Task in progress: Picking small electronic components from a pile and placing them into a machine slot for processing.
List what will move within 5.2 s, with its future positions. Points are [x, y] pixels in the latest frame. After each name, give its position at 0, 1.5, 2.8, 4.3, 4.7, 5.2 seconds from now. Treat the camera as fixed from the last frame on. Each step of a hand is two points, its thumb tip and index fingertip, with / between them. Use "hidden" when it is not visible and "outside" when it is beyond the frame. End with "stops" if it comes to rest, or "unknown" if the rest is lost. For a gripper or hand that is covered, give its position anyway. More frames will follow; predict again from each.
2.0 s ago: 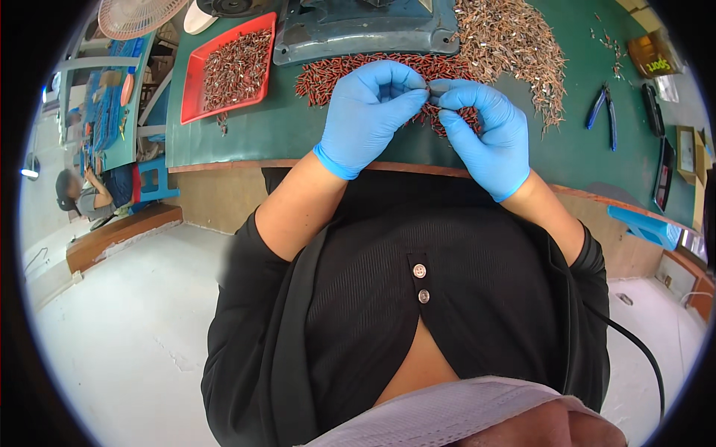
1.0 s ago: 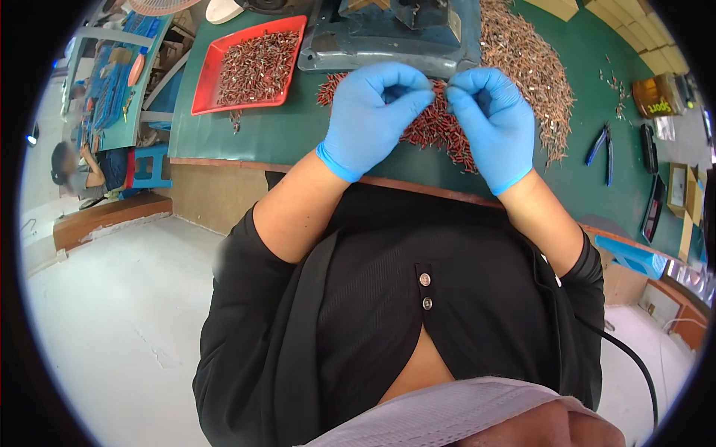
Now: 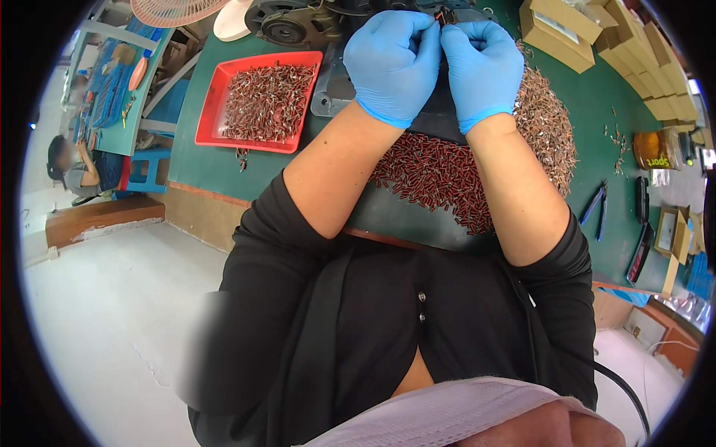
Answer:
small red cylindrical component: hidden hidden hidden hidden [485, 247] [474, 259]
thin metal terminal pin: hidden hidden [496, 244] [506, 229] [492, 244] [481, 254]
left hand: [434, 27]/[429, 20] [385, 160]/[387, 151] [487, 256]/[491, 245] [463, 233]/[457, 226] [479, 246]/[481, 234] [469, 252]/[474, 244]
right hand: [446, 32]/[452, 34] [543, 204]/[541, 197] [497, 252]/[500, 243] [508, 232]/[511, 228] [498, 258]/[499, 252] [484, 271]/[485, 266]

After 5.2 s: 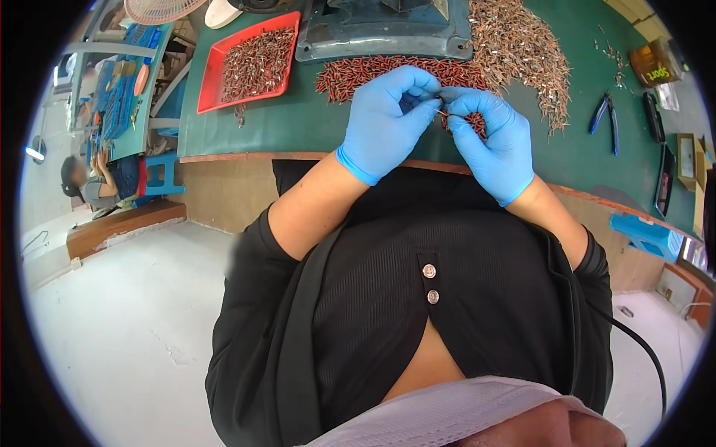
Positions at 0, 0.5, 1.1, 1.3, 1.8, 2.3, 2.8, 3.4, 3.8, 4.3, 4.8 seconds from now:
small red cylindrical component: [442, 112] [440, 104] [401, 56] outside outside outside outside hidden hidden hidden hidden
thin metal terminal pin: [444, 98] [444, 96] [419, 44] outside outside outside hidden hidden hidden hidden hidden
left hand: [434, 105]/[435, 92] [432, 107]/[429, 96] [393, 62]/[391, 52] outside outside outside outside [280, 42]/[274, 39] [359, 64]/[354, 55] [385, 76]/[383, 68] [455, 124]/[452, 100]
right hand: [456, 121]/[453, 110] [450, 102]/[446, 93] [425, 55]/[427, 48] [408, 2]/[412, 0] outside outside outside [528, 79]/[528, 72] [531, 90]/[530, 86] [520, 97]/[522, 91] [468, 99]/[459, 94]

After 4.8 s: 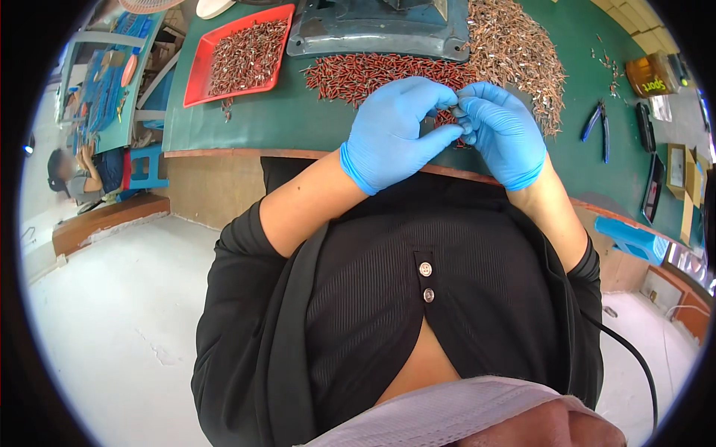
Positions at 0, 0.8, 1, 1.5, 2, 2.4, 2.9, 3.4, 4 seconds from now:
small red cylindrical component: hidden hidden hidden hidden [421, 102] [417, 98] outside outside outside
thin metal terminal pin: [456, 107] [440, 114] [443, 108] [438, 110] [424, 97] [421, 90] outside outside outside
left hand: [452, 127]/[451, 103] [408, 106]/[409, 102] [387, 108]/[387, 101] [387, 112]/[384, 109] [413, 115]/[411, 104] [409, 102]/[408, 90] outside outside outside
right hand: [467, 102]/[458, 96] [447, 118]/[444, 112] [448, 114]/[446, 109] [445, 116]/[443, 110] [430, 103]/[429, 94] [425, 93]/[429, 88] [397, 5]/[399, 3] outside outside

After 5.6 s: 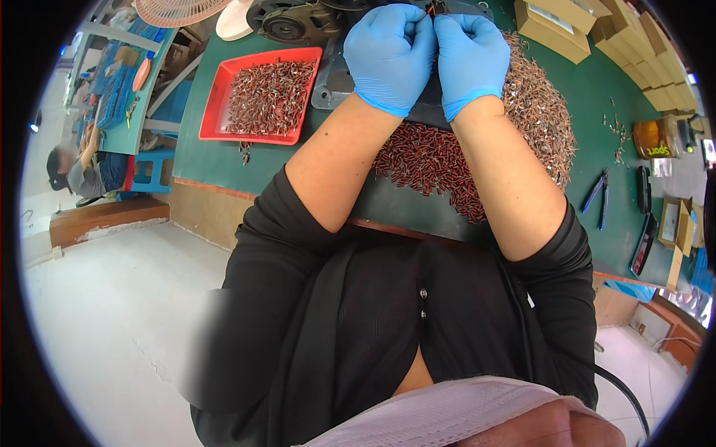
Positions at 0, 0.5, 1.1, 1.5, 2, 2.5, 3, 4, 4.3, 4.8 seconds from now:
small red cylindrical component: [430, 10] [429, 9] [389, 60] hidden hidden hidden hidden hidden hidden hidden
left hand: [429, 20]/[424, 19] [432, 20]/[428, 17] [382, 74]/[378, 71] [251, 162]/[252, 155] [241, 202]/[237, 196] [291, 163]/[282, 154] [298, 157]/[283, 144] [261, 226]/[255, 214] unknown
right hand: [441, 21]/[444, 22] [440, 21]/[443, 20] [483, 96]/[476, 88] [540, 242]/[539, 236] [527, 259]/[531, 253] [538, 227]/[541, 221] [521, 254]/[525, 248] [467, 279]/[474, 273] [464, 278]/[471, 272] [459, 283]/[466, 276]

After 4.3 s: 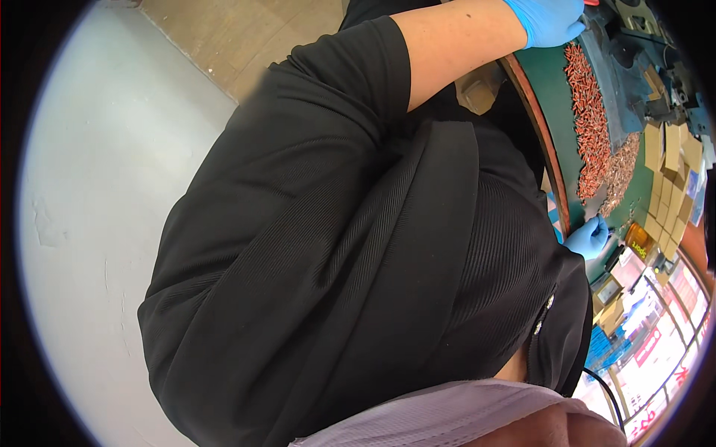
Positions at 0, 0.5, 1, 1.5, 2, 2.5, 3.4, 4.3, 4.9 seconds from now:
right hand: [598, 219]/[598, 217] [596, 222]/[597, 219] [600, 221]/[601, 218] [602, 220]/[603, 217] [613, 219]/[615, 216] [611, 218]/[613, 216] [643, 195]/[644, 194] [651, 197]/[655, 194] [668, 222]/[670, 217]

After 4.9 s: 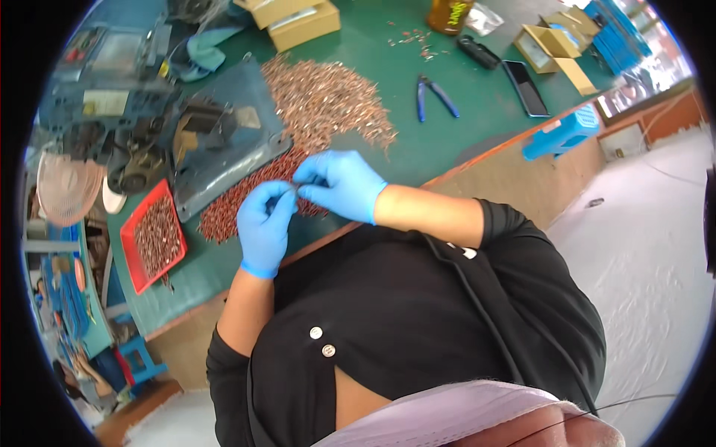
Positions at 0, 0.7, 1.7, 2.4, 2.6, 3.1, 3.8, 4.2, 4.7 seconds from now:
small red cylindrical component: hidden hidden hidden hidden hidden [223, 238] [163, 152] [156, 132] [160, 127]
thin metal terminal pin: hidden hidden hidden [232, 258] [233, 241] [226, 222] [178, 143] [165, 127] [166, 124]
left hand: [292, 196]/[293, 193] [265, 215]/[260, 208] [235, 241]/[231, 236] [236, 266]/[240, 258] [234, 263]/[234, 252] [225, 244]/[216, 236] [166, 161]/[162, 161] [160, 139]/[155, 140] [163, 133]/[158, 135]
right hand: [305, 191]/[302, 179] [324, 173]/[324, 168] [304, 199]/[301, 194] [241, 250]/[233, 251] [238, 243]/[233, 237] [228, 226]/[228, 223] [182, 149]/[187, 144] [168, 131]/[175, 130] [166, 129]/[176, 126]

